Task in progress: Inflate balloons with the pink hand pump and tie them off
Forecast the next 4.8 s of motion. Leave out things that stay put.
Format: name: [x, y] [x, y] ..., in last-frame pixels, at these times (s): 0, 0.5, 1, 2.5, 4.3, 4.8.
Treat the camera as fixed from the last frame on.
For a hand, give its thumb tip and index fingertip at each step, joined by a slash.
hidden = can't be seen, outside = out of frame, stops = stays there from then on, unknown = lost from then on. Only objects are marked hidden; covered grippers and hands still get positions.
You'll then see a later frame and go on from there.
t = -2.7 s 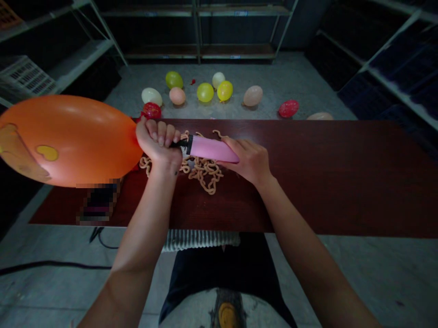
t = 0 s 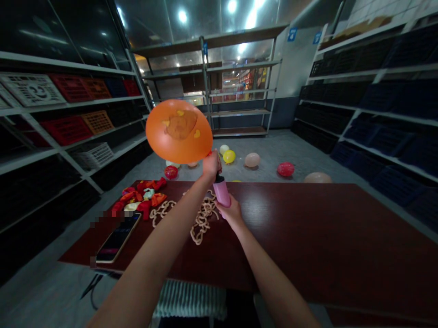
orange balloon with bear print: [179, 132] [138, 112] [177, 80] [153, 106] [192, 123] [184, 113]
pink hand pump: [221, 190] [209, 195] [210, 198] [207, 203] [211, 197] [215, 199]
left hand: [216, 148]/[216, 159] [179, 140]/[177, 148] [190, 122]/[190, 135] [180, 120]/[182, 138] [205, 140]/[207, 154] unknown

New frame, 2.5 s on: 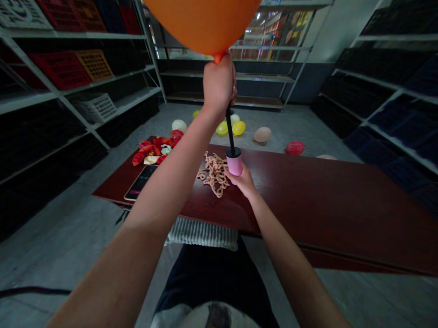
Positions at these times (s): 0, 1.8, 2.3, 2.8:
orange balloon with bear print: [203, 18] [236, 62] [231, 44] [225, 21]
left hand: [228, 51]/[230, 76] [243, 91]/[244, 108] unknown

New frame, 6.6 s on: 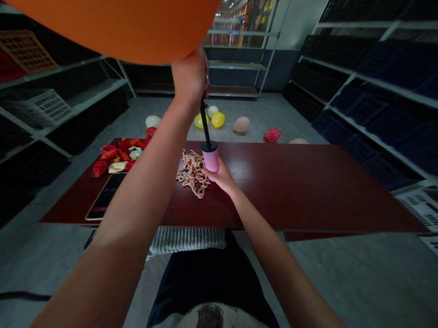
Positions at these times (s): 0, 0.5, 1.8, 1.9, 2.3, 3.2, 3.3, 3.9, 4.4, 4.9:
orange balloon with bear print: [171, 27] [178, 46] [227, 48] [230, 48] [144, 50] [48, 64] [89, 88] [51, 95] outside [98, 98]
pink hand pump: [208, 158] [208, 157] [214, 159] [213, 158] [205, 157] [204, 163] [205, 162] [198, 164] [196, 166] [207, 162]

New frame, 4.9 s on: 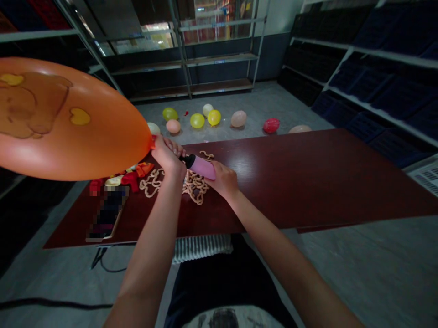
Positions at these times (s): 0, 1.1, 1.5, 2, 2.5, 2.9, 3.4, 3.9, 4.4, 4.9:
orange balloon with bear print: [68, 119] outside [79, 102] [24, 128] outside [33, 69] [42, 68] [26, 144] outside [104, 83]
pink hand pump: [201, 167] [191, 173] [203, 164] [190, 170] [187, 175] [201, 163] [197, 165] [188, 174] [192, 172] [201, 164]
left hand: [159, 133]/[165, 148] [66, 124]/[74, 142] [158, 124]/[167, 139] [139, 142]/[137, 153] [60, 125]/[67, 145] [128, 89]/[142, 113] [164, 130]/[164, 142] [126, 145]/[122, 156] [85, 117]/[91, 135] [171, 127]/[172, 139]
right hand: [204, 177]/[208, 164] [198, 181]/[201, 168] [204, 174]/[208, 162] [199, 178]/[202, 166] [195, 181]/[199, 169] [203, 175]/[207, 163] [202, 175]/[205, 163] [198, 181]/[200, 169] [199, 180]/[200, 169] [205, 173]/[209, 163]

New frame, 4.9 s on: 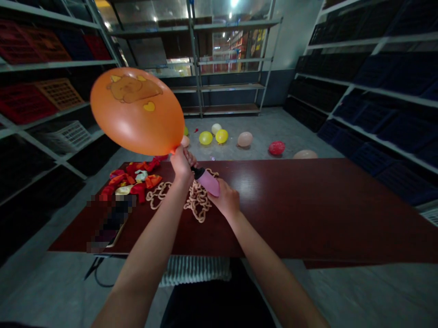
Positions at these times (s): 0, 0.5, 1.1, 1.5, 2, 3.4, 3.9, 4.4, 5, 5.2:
orange balloon with bear print: [138, 111] [47, 191] outside [116, 105] [39, 185] [96, 141] outside [58, 128] [84, 132] [50, 187]
pink hand pump: [207, 181] [192, 192] [196, 189] [204, 183] [192, 192] [199, 185] [189, 196] [202, 183] [197, 184] [193, 191]
left hand: [184, 147]/[184, 157] [145, 164]/[142, 174] [113, 137]/[119, 154] [174, 151]/[176, 164] [145, 164]/[145, 176] [168, 153]/[168, 165] [112, 164]/[110, 178] [157, 136]/[161, 150] [168, 154]/[165, 164] [148, 160]/[146, 170]
right hand: [210, 191]/[215, 181] [205, 198]/[206, 188] [206, 196]/[208, 184] [210, 190]/[214, 180] [203, 198]/[206, 187] [204, 191]/[210, 181] [200, 199]/[203, 188] [207, 193]/[213, 183] [203, 194]/[208, 183] [201, 198]/[205, 186]

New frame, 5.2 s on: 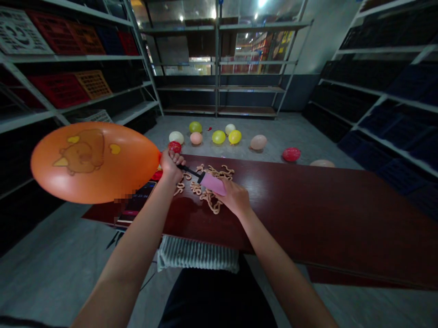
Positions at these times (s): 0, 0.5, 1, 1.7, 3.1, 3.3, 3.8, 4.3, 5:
orange balloon with bear print: [94, 162] [57, 146] [135, 106] [135, 158] [227, 143] [223, 145] [232, 143] [240, 144] [243, 143]
pink hand pump: [211, 183] [206, 187] [223, 177] [228, 186] [242, 203] stops
left hand: [172, 150]/[170, 159] [137, 143]/[137, 155] [200, 139]/[200, 153] [197, 154]/[199, 166] [229, 179]/[222, 179] [231, 182]/[226, 183] [231, 173]/[229, 186] [234, 177]/[228, 179] [185, 170]/[187, 169]
right hand: [216, 192]/[221, 181] [214, 195]/[218, 185] [222, 186]/[228, 178] [222, 189]/[221, 175] [231, 176]/[228, 174] [231, 178]/[229, 177] [234, 175]/[227, 171] [235, 175]/[230, 174] [235, 171]/[233, 172]

